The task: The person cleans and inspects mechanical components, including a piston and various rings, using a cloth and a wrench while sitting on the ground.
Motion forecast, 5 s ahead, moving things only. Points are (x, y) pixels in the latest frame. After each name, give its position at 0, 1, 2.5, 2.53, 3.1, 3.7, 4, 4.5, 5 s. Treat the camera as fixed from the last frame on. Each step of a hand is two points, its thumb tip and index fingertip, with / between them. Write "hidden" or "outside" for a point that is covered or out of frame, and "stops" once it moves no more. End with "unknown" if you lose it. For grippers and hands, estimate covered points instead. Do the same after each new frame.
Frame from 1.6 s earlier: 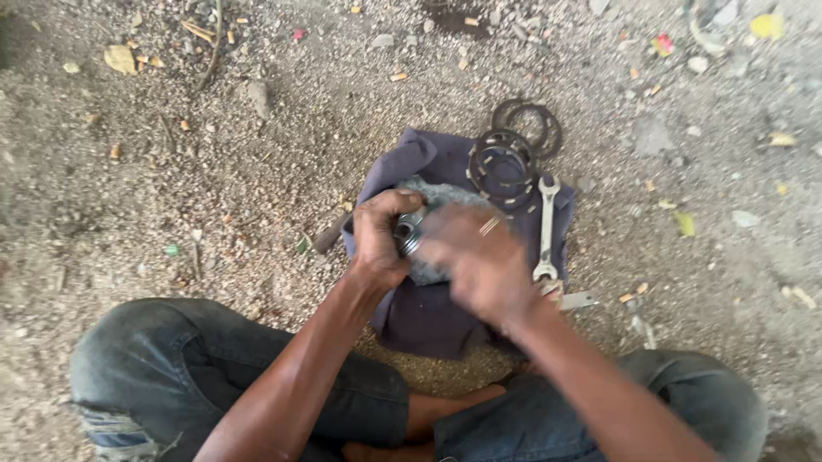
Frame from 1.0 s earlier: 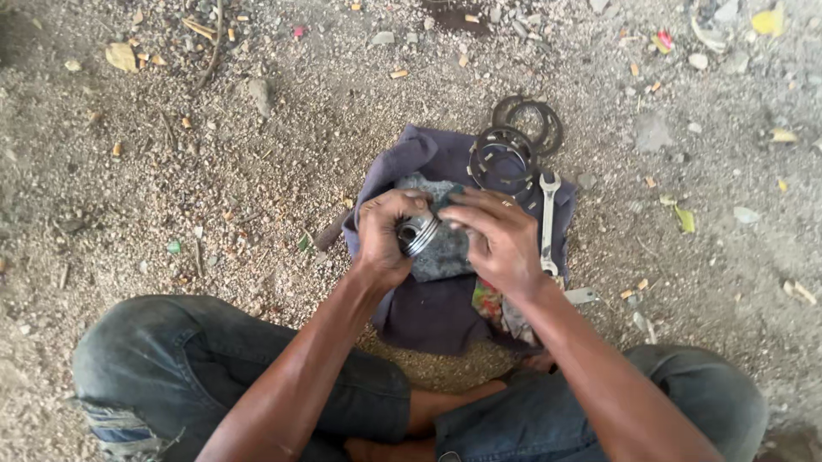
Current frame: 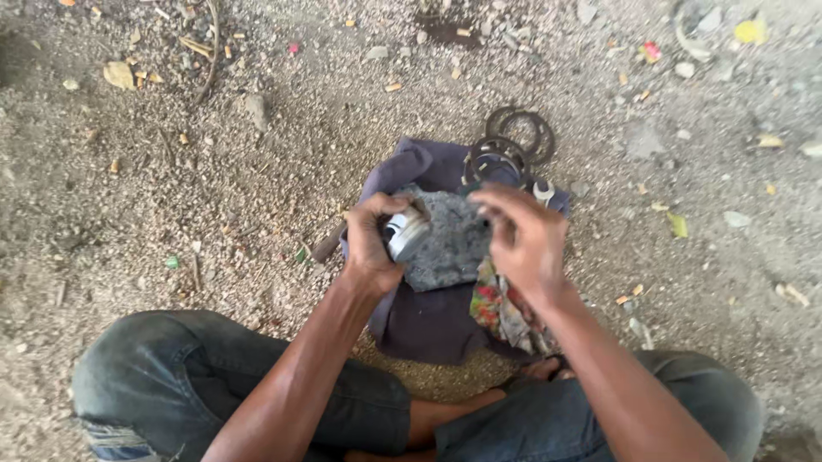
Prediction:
teal sandpaper piece: (434, 222) (424, 235) (408, 239) (406, 245) (389, 260) (416, 245) (430, 238) (413, 225) (409, 233)
left hand: (396, 203)/(412, 201) (411, 196)/(424, 208) (404, 204)/(425, 206) (401, 206)/(422, 208) (391, 201)/(409, 209) (407, 207)/(430, 214) (400, 209)/(420, 215) stops
right hand: (493, 201)/(475, 192) (421, 257)/(426, 236) (435, 252)/(419, 229) (434, 255)/(418, 232) (405, 280)/(395, 260) (454, 235)/(441, 208) (430, 263)/(415, 231) (415, 258)/(414, 219) (389, 295)/(415, 214)

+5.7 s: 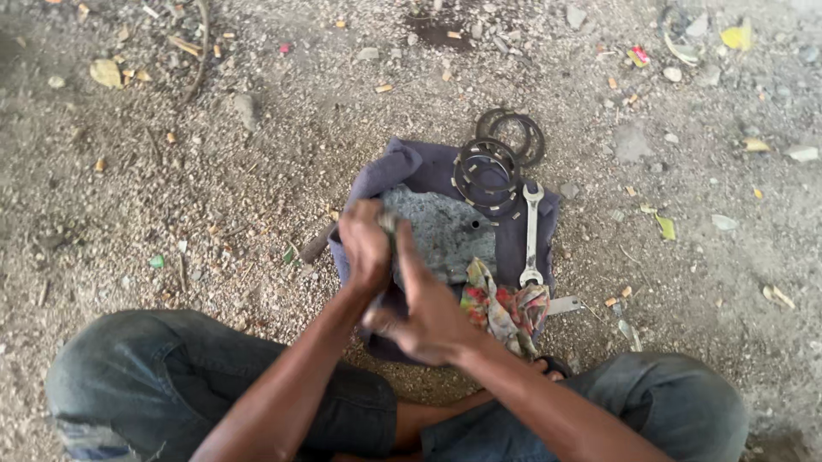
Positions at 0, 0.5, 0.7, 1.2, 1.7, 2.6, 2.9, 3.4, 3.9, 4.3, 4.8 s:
silver metal piston: (387, 227) (391, 228) (390, 228) (386, 224) (385, 225) (404, 226) (396, 222) (390, 227) (389, 223) (387, 218) (381, 228)
teal sandpaper piece: hidden hidden hidden hidden hidden hidden hidden hidden (390, 238) (396, 240) (403, 220)
left hand: (377, 211)/(384, 218) (377, 207)/(382, 214) (379, 207)/(386, 213) (379, 202)/(387, 212) (377, 205)/(384, 217) (388, 206)/(397, 214) (388, 205)/(391, 213) (383, 202)/(395, 214) (379, 201)/(398, 204) (375, 192)/(397, 196) (377, 199)/(408, 205)
right hand: (381, 304)/(418, 216) (378, 313)/(419, 214) (368, 314)/(416, 215) (372, 317)/(414, 210) (374, 318)/(411, 210) (384, 298)/(421, 198) (381, 312)/(421, 209) (374, 317)/(418, 210) (373, 335)/(402, 225) (387, 336)/(407, 220) (368, 322)/(398, 219)

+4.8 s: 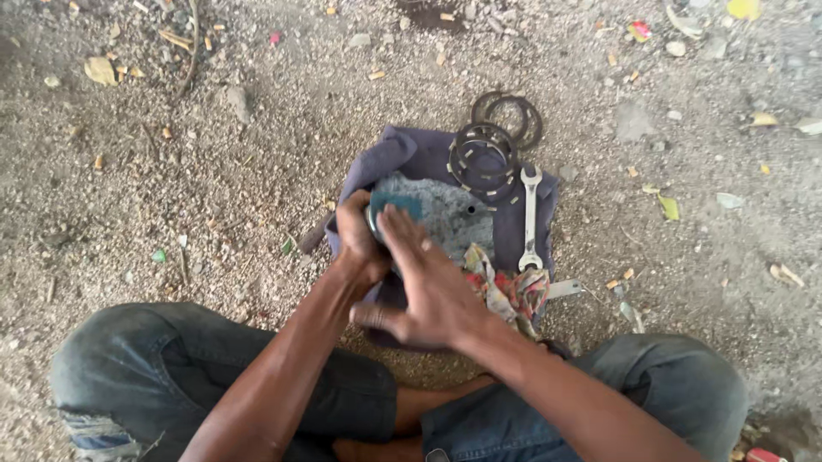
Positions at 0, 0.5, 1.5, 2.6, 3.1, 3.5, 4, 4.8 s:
silver metal piston: (376, 219) (380, 218) hidden (384, 245) (381, 246) (395, 230) (398, 229) (407, 232)
teal sandpaper piece: (396, 210) (391, 229) (394, 203) (438, 196) (436, 197) (449, 193) (421, 222) (424, 207)
left hand: (371, 191)/(403, 196) (377, 196)/(403, 203) (383, 200)/(407, 207) (380, 198)/(410, 229) (367, 197)/(405, 229) (387, 203)/(398, 199) (377, 184)/(391, 197) (396, 201)/(415, 201)
right hand: (361, 313)/(391, 210) (364, 320)/(379, 232) (364, 311)/(391, 211) (449, 201)/(443, 188) (447, 203)/(439, 191) (455, 200)/(452, 190) (387, 262)/(410, 206) (434, 229)/(411, 219)

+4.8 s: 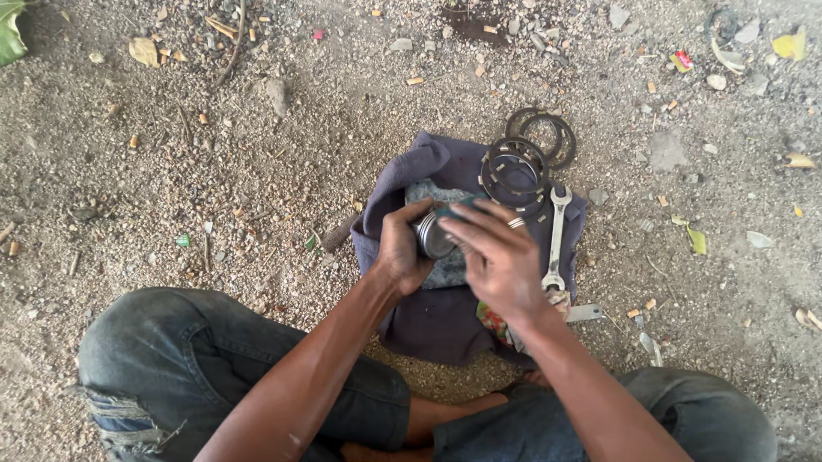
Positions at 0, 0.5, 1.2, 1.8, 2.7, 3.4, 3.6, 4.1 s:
teal sandpaper piece: (457, 210) (449, 217) (438, 226) (452, 213) (461, 212) (441, 214) (436, 214) hidden
left hand: (426, 201)/(444, 204) (427, 199)/(439, 190) (433, 198)/(438, 198) (431, 210)/(432, 204) (426, 202)/(426, 201) (421, 189)/(453, 196) (424, 191)/(447, 201) (409, 196)/(421, 206)
right hand: (464, 234)/(444, 221) (464, 233)/(443, 216) (462, 252)/(436, 221) (460, 239)/(440, 216) (468, 240)/(444, 215) (497, 214)/(489, 194) (432, 244)/(430, 207) (413, 282)/(441, 202)

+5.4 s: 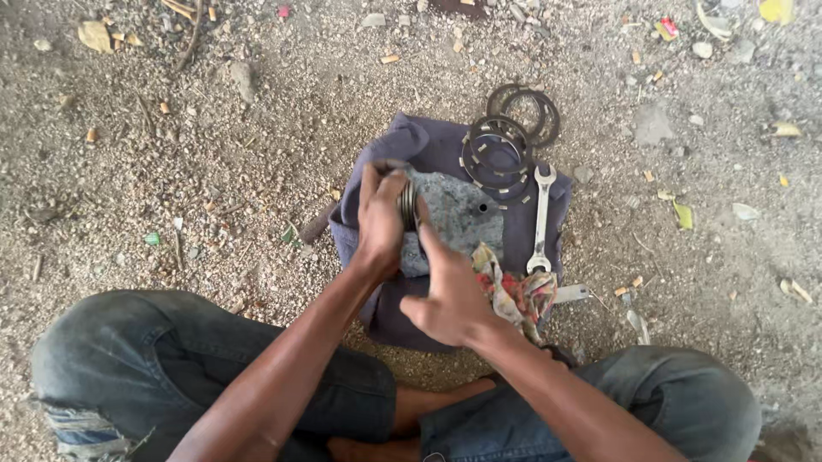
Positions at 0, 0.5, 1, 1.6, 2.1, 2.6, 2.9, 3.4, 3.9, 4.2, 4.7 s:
silver metal piston: (406, 205) (421, 213) (422, 213) (418, 209) (390, 199) (395, 191) (406, 199) (389, 202) (427, 231) (430, 244) (455, 233)
teal sandpaper piece: (421, 208) (427, 198) (433, 187) (422, 190) (405, 228) (451, 201) (455, 202) (458, 213) (480, 297) stops
purple cloth: (398, 298) (398, 298) (398, 298) (398, 298) (398, 298) (398, 298) (398, 298) (398, 298) (398, 298) (398, 298) (416, 318)
left hand: (398, 179)/(400, 175) (415, 186)/(408, 166) (415, 182)/(415, 183) (409, 184)/(422, 190) (373, 169)/(400, 174) (363, 164)/(412, 174) (378, 171)/(408, 173) (368, 182)/(405, 181) (425, 193)/(439, 197) (437, 186)/(433, 185) (341, 246)/(328, 162)
right hand: (414, 288)/(437, 185) (416, 294)/(438, 187) (415, 280)/(436, 177) (422, 280)/(438, 174) (437, 250)/(422, 233) (460, 217)/(462, 196) (460, 217)/(463, 195) (457, 228)/(459, 208) (433, 267)/(442, 204) (434, 268)/(436, 203) (445, 266)/(452, 208)

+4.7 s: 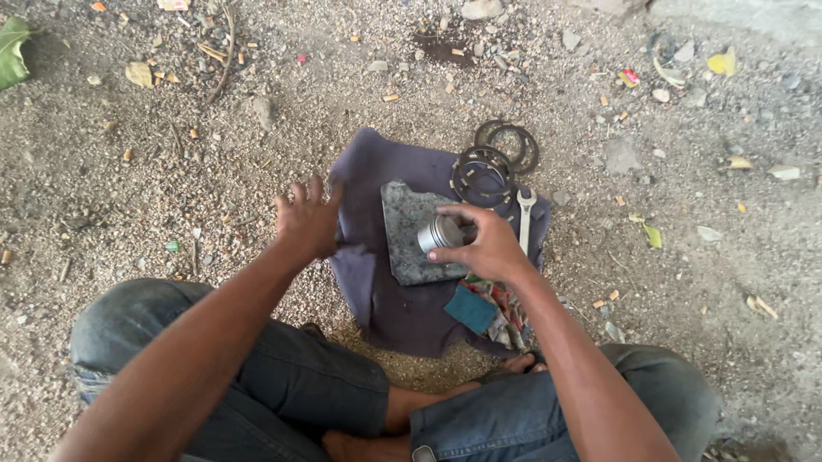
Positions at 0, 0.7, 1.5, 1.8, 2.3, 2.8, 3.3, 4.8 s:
silver metal piston: (441, 235) (424, 239) (350, 197) (346, 211) (345, 205) (318, 231) stops
teal sandpaper piece: (471, 309) (471, 309) (471, 309) (471, 309) (471, 309) (471, 309) (471, 309) (498, 273)
purple cloth: (405, 293) (385, 285) (363, 271) (360, 267) (363, 268) (374, 277) stops
floral patterned rag: (503, 316) (503, 316) (503, 316) (503, 316) (503, 316) (503, 316) (503, 316) (470, 246)
left hand: (343, 250)/(336, 179) (317, 263)/(342, 220) (268, 288)/(259, 266) (340, 209)/(323, 181) (335, 181)/(326, 186) (327, 170)/(324, 164) (382, 171)/(371, 176) (418, 220)/(423, 200)
right hand: (431, 261)/(439, 214) (415, 267)/(418, 212) (348, 226)/(348, 177) (347, 236)/(342, 186) (340, 230)/(345, 183) (336, 258)/(326, 211) (480, 213)/(489, 194) (493, 272)/(484, 249)

